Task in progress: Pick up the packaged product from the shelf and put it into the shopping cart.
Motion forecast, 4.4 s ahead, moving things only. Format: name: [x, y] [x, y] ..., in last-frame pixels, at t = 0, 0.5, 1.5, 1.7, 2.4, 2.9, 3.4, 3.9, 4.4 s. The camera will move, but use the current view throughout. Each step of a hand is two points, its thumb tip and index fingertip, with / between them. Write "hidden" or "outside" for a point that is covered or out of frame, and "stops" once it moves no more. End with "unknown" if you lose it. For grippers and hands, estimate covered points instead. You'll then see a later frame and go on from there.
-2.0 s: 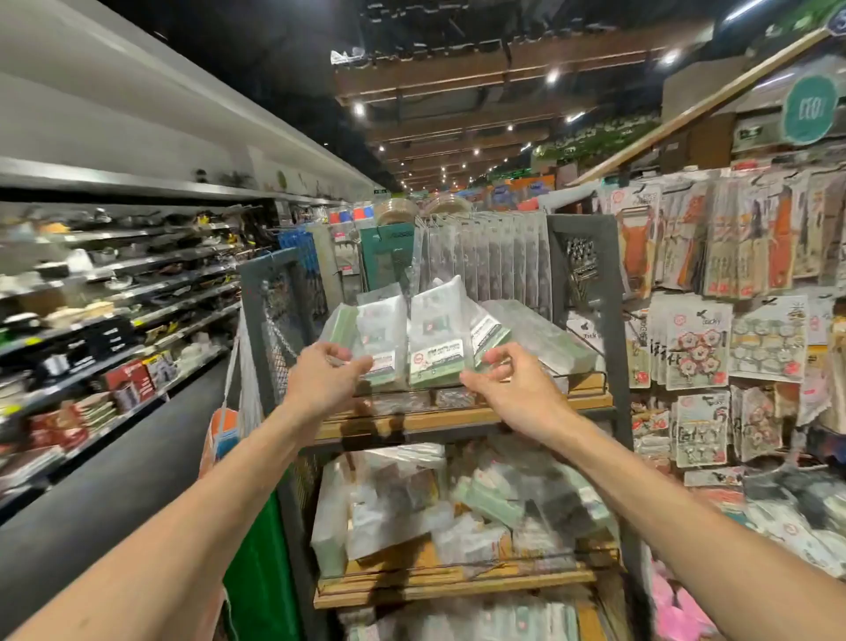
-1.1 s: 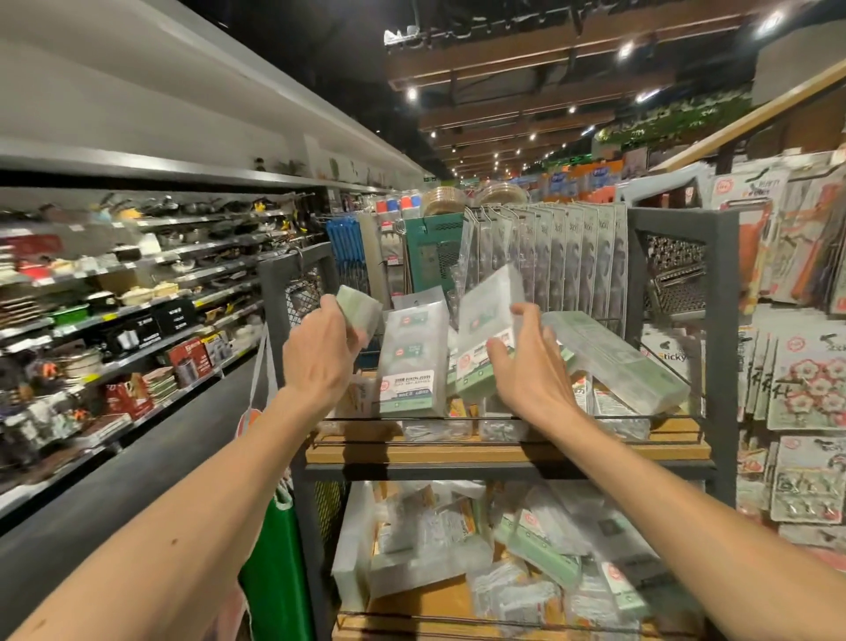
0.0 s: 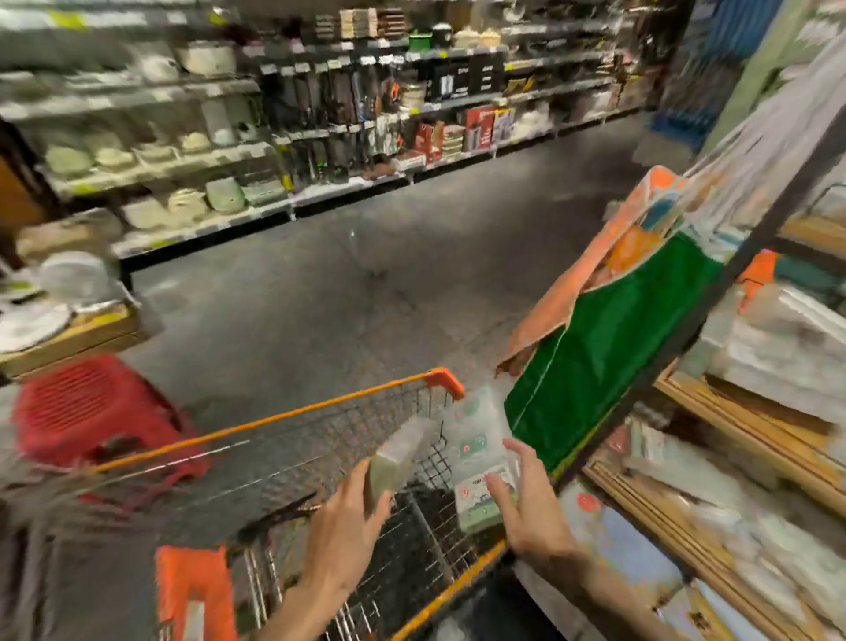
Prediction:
frosted package with green label: [399, 456] [356, 512] [349, 549] [349, 538] hidden hidden hidden hidden hidden
frosted package with green label: [478, 456] [407, 493] [397, 525] stops
frosted package with green label: outside outside outside outside outside outside outside outside [501, 328]
frosted package with green label: outside outside outside outside outside outside outside outside [562, 363]
left hand: [389, 488]/[370, 455] [360, 532]/[355, 507] [370, 576]/[361, 559] [367, 534]/[357, 516] [737, 339]/[719, 285] outside outside outside [536, 364]/[486, 318]
right hand: [489, 476]/[499, 441] [421, 497]/[424, 478] [406, 527]/[412, 516] [394, 501]/[400, 476] [789, 378]/[841, 329] outside outside outside [581, 390]/[612, 375]

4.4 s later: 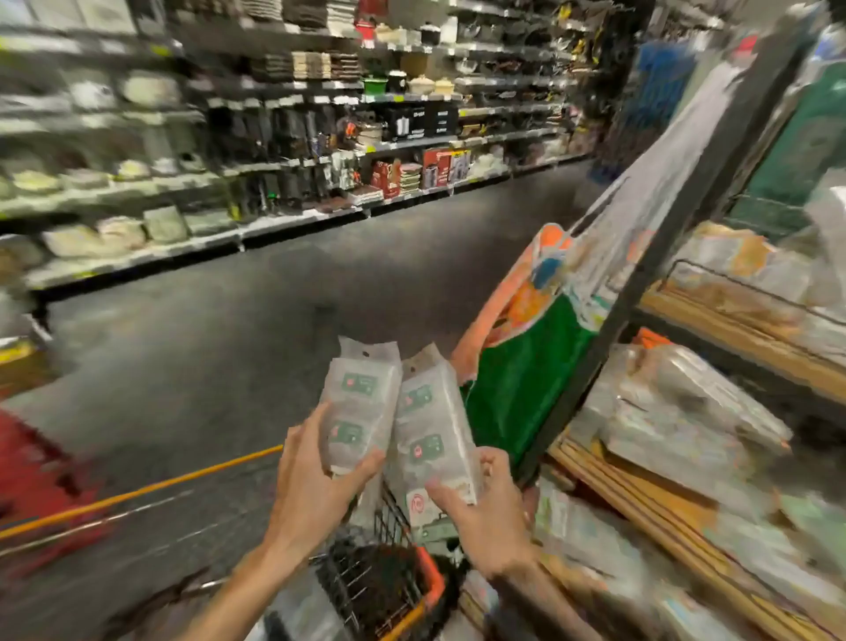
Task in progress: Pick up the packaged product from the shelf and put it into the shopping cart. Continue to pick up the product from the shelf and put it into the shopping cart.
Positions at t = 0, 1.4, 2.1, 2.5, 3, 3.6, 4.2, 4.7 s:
frosted package with green label: [357, 407] outside hidden hidden hidden hidden hidden hidden
frosted package with green label: [431, 443] outside hidden hidden hidden hidden hidden hidden
frosted package with green label: outside outside outside outside outside [821, 260] [827, 177] [330, 388]
frosted package with green label: hidden hidden outside outside outside [838, 272] outside [448, 387]
left hand: [382, 455]/[334, 398] outside [443, 550]/[442, 481] outside outside/[823, 206] outside/[824, 188] outside [316, 415]/[280, 366]
right hand: [428, 487]/[463, 468] [284, 639]/[297, 629] [480, 574]/[514, 506] outside outside outside outside [423, 430]/[461, 405]

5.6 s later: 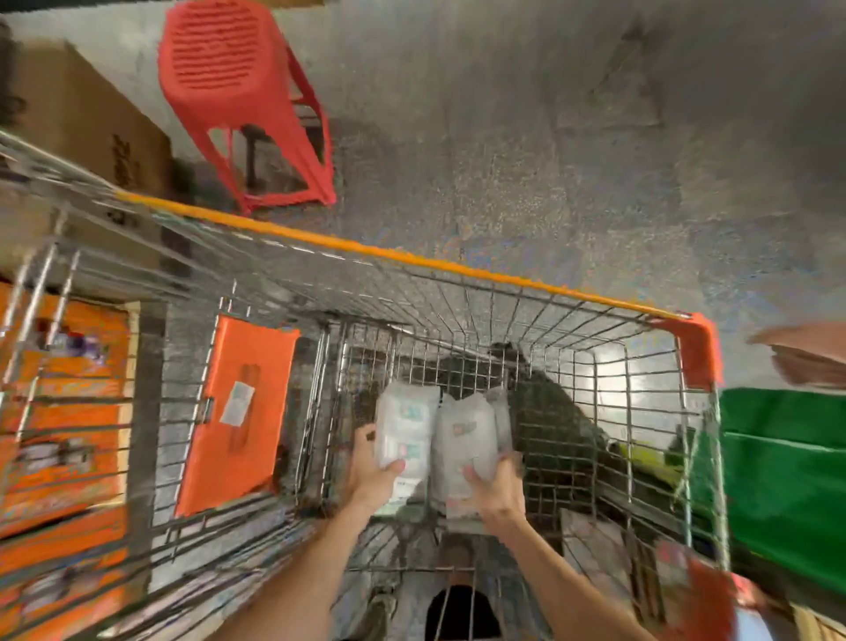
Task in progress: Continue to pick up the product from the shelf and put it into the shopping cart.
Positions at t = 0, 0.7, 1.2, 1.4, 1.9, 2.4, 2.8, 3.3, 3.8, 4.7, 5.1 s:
frosted package with green label: [404, 443] [401, 449] hidden hidden hidden hidden hidden hidden hidden [407, 401] [407, 401]
frosted package with green label: [465, 449] [448, 465] hidden hidden hidden hidden hidden hidden hidden [463, 441] [463, 441]
left hand: [402, 470]/[382, 430] [408, 464]/[397, 440] [617, 620]/[644, 557] unknown
right hand: [462, 462]/[496, 459] [482, 454]/[503, 454] outside unknown

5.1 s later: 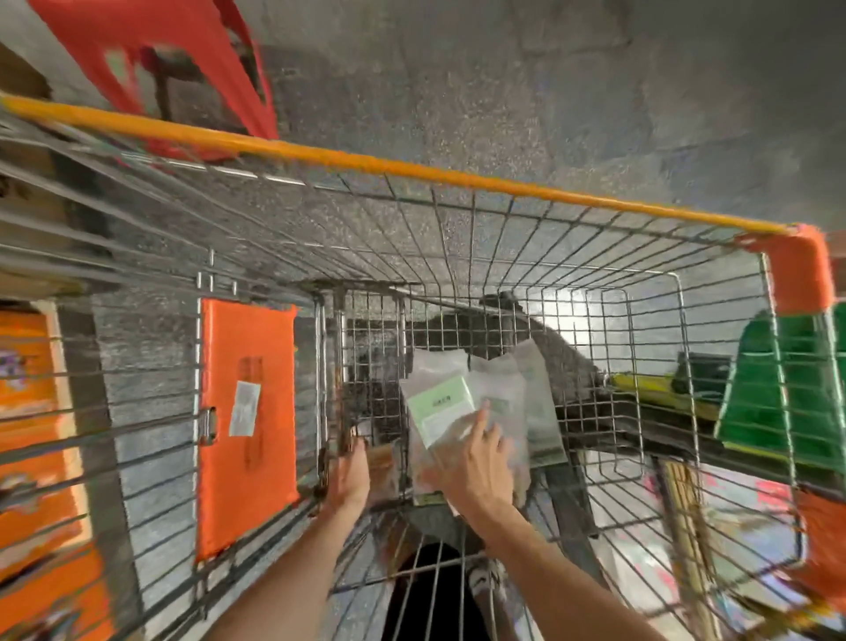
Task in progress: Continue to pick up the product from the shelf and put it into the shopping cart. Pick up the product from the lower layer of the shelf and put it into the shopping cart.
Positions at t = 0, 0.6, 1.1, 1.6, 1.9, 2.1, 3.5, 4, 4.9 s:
frosted package with green label: [446, 420] [464, 446] stops
small clear box with orange label: [379, 472] outside hidden hidden hidden hidden hidden hidden hidden
small clear box with orange label: hidden hidden hidden hidden hidden hidden [447, 473] [441, 450] hidden
small clear box with orange label: hidden hidden hidden hidden hidden hidden [525, 520] [490, 486] hidden
left hand: [373, 442]/[368, 459] [615, 429]/[606, 355] unknown
right hand: [419, 452]/[480, 410] [730, 516]/[776, 427] unknown

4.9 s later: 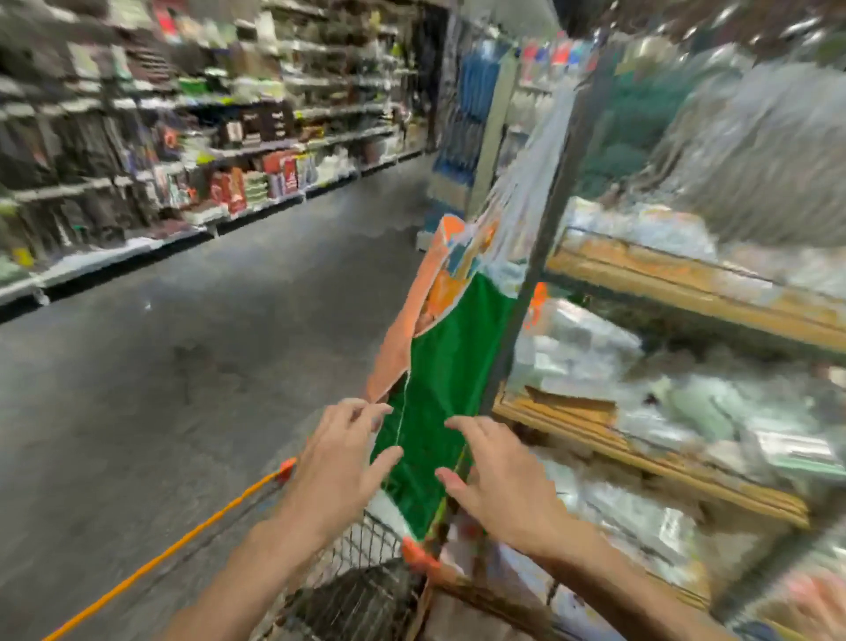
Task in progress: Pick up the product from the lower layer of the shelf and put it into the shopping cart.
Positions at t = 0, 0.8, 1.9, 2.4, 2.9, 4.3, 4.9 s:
small clear box with orange label: hidden [657, 212] [572, 231] [218, 632] outside hidden hidden
small clear box with orange label: hidden [702, 219] [648, 248] [328, 591] outside hidden hidden
small clear box with orange label: hidden hidden hidden hidden hidden [839, 261] [818, 274]
left hand: [398, 450]/[390, 415] [646, 207]/[641, 178] [588, 257]/[573, 181] [256, 620]/[201, 600] outside [712, 337]/[697, 282] outside/[802, 251]
right hand: [434, 466]/[442, 420] [689, 226]/[718, 182] [620, 289]/[633, 207] outside/[306, 578] outside [767, 347]/[814, 295] outside

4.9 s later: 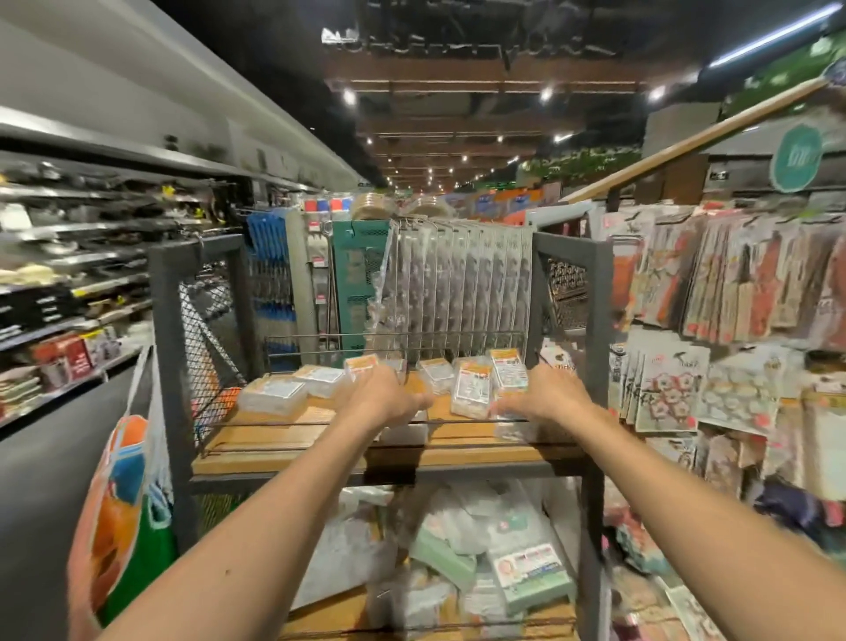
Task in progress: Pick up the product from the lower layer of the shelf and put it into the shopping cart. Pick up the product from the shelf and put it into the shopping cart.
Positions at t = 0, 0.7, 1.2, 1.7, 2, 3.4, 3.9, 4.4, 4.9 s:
small clear box with orange label: [403, 426] [376, 367] outside hidden hidden hidden hidden hidden hidden
small clear box with orange label: [516, 420] [472, 354] outside hidden hidden hidden hidden hidden hidden
small clear box with orange label: [274, 394] [274, 394] hidden hidden hidden hidden hidden [296, 400] [270, 432]
small clear box with orange label: [364, 367] [364, 367] [364, 367] [364, 367] [364, 367] [364, 367] [364, 367] [366, 372] [320, 421]
left hand: [438, 395]/[402, 398] [397, 377]/[367, 345] outside unknown
right hand: [486, 407]/[530, 393] [453, 363]/[491, 330] outside unknown

